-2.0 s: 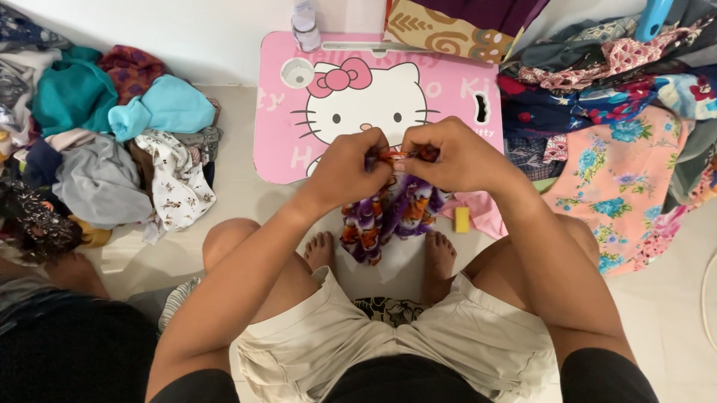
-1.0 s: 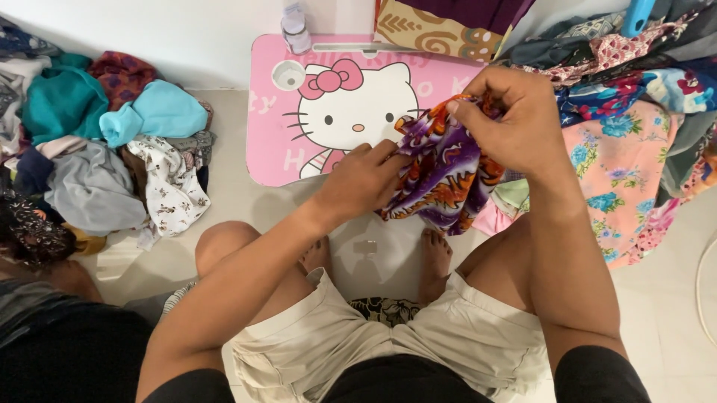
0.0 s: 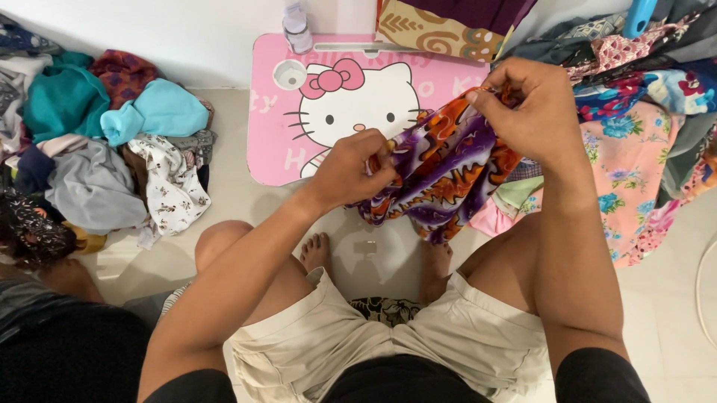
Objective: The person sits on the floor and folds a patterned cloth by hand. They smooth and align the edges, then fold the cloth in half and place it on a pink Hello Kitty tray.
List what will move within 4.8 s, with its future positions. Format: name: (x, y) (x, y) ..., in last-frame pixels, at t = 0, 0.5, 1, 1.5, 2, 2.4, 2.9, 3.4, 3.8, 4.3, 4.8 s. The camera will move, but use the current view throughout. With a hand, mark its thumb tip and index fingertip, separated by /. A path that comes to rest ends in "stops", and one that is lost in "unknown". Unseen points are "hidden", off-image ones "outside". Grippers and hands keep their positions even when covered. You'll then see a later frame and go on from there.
purple and orange patterned cloth: (444, 170) (446, 168) (433, 181) (386, 210) (431, 176) (438, 174) (437, 169) (447, 166) (457, 157) (467, 150) (436, 155)
left hand: (388, 167)/(379, 169) (389, 161)/(384, 155) (377, 151)/(388, 151) (386, 173)/(395, 158) (384, 160)/(385, 136) (410, 161)/(403, 139) (391, 156)/(385, 156) (372, 167)/(369, 162) (367, 161)/(366, 161) (358, 147)/(351, 156) (341, 144)/(353, 117)
right hand: (469, 89)/(485, 104) (474, 90)/(491, 102) (467, 132)/(463, 119) (398, 161)/(398, 163) (442, 109)/(451, 118) (441, 115)/(449, 123) (478, 95)/(488, 106) (493, 85)/(497, 94) (532, 68)/(539, 73) (566, 55)/(570, 59) (525, 70)/(528, 77)

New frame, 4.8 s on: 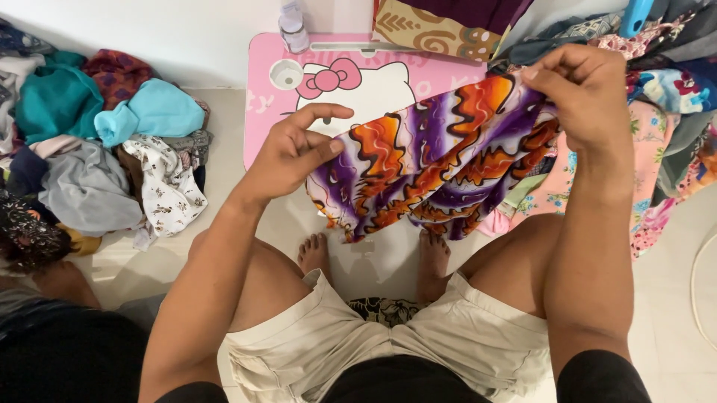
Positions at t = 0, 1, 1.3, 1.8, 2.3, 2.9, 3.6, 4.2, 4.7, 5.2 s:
purple and orange patterned cloth: (435, 154) (385, 199) (382, 206) (388, 206) (390, 205) (388, 201) (385, 200) (390, 202) (400, 201) (455, 166)
left hand: (339, 143)/(351, 116) (370, 164)/(378, 159) (382, 170)/(392, 169) (382, 167)/(391, 169) (383, 169)/(389, 172) (382, 159)/(385, 161) (384, 146)/(384, 155) (396, 157)/(394, 166) (404, 160)/(411, 144) (333, 157)/(351, 149)
right hand: (523, 69)/(527, 76) (404, 140)/(388, 95) (396, 154)/(376, 116) (405, 158)/(408, 118) (405, 156)/(409, 132) (406, 148)/(403, 141) (397, 151)/(393, 141) (410, 150)/(404, 145) (427, 149)/(426, 145) (674, 76)/(667, 67)

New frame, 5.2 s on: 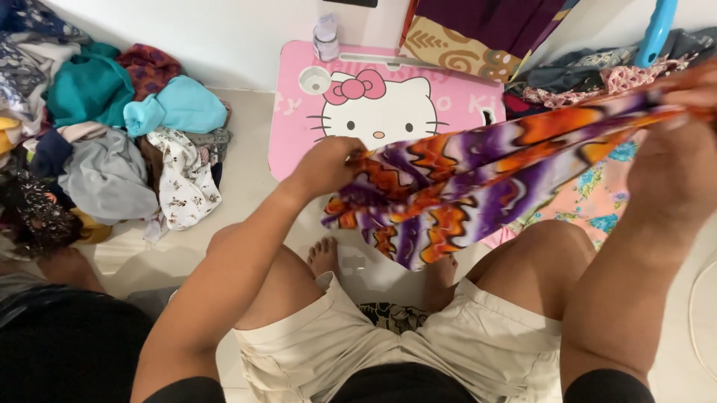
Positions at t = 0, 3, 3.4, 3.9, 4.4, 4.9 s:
purple and orange patterned cloth: (465, 179) (406, 161) (393, 163) (395, 157) (393, 175) (401, 144)
left hand: (346, 164)/(364, 158) (161, 129)/(156, 129) (128, 96)/(103, 90) (112, 90)/(97, 76) (135, 91)/(133, 87) (201, 73)/(199, 72)
right hand: (670, 108)/(664, 100) (697, 106)/(696, 94) (698, 108)/(697, 88) outside unknown

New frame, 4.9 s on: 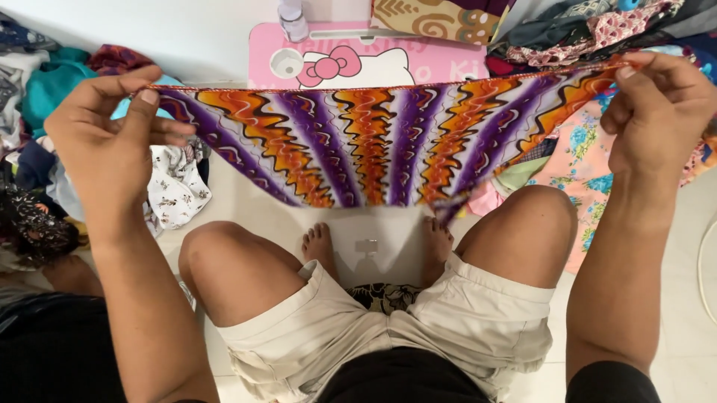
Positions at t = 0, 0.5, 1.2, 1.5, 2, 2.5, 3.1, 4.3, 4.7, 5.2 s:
purple and orange patterned cloth: (372, 140) (382, 165) (367, 147) (367, 131) (367, 152) (374, 166) (368, 153) (355, 160) (352, 151) (369, 147)
left hand: (152, 88)/(151, 87) (160, 153)/(154, 144) (241, 81)/(246, 75) (245, 76)/(250, 72) (243, 109)/(243, 109) (270, 151)/(270, 145) (246, 121)/(246, 116) (236, 168)/(228, 145) (334, 228)/(323, 224) (344, 219)/(345, 214)
right hand: (623, 68)/(624, 65) (634, 123)/(639, 121) (491, 71)/(492, 63) (481, 65)/(489, 66) (507, 103)/(511, 102) (484, 148)/(483, 145) (507, 114)/(509, 112) (483, 166)/(479, 163) (422, 216)/(414, 210) (438, 213)/(428, 207)

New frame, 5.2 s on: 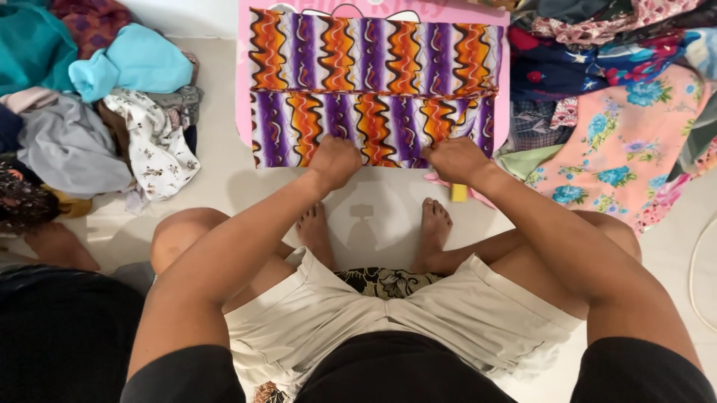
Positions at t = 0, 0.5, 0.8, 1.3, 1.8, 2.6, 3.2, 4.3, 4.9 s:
left hand: (345, 167)/(347, 161) (332, 164)/(334, 157) (331, 154)/(324, 149) (333, 137)/(322, 131) (334, 143)/(321, 136) (324, 166)/(317, 157) (271, 177)/(245, 141) (259, 159)/(254, 156) (260, 176)/(252, 158)
right hand: (441, 164)/(431, 157) (456, 167)/(448, 161) (455, 168)/(464, 162) (473, 146)/(476, 145) (491, 158)/(498, 154) (495, 153)/(496, 163) (481, 154)/(489, 164) (494, 153)/(501, 158) (489, 162)/(499, 159)

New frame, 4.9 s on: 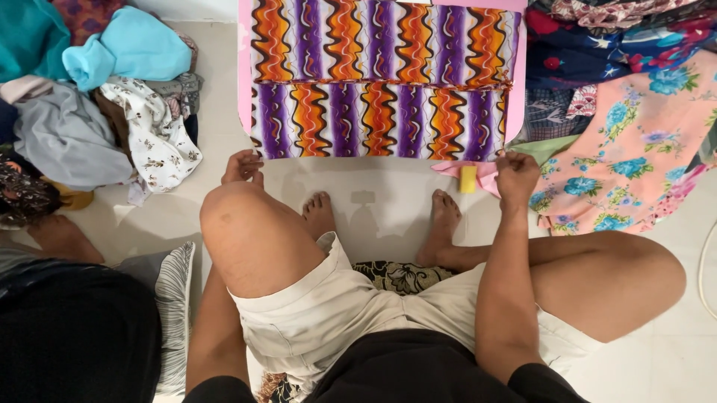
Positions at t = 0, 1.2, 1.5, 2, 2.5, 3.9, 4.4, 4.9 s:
purple and orange patterned cloth: (381, 82) (382, 112) (384, 115) (381, 118) (381, 114) (381, 131) (383, 129) (382, 137)
left hand: (259, 171)/(251, 153) (268, 112)/(237, 81) (264, 132)/(269, 103) (241, 47)/(252, 44) (252, 94)/(261, 87) (266, 138)/(266, 107) (248, 104)/(255, 98) (263, 149)/(267, 138)
right hand: (498, 157)/(509, 153) (504, 122)/(499, 109) (511, 118)/(508, 111) (533, 42)/(528, 49) (521, 92)/(516, 87) (495, 146)/(498, 123) (527, 104)/(521, 98) (518, 139)/(508, 130)

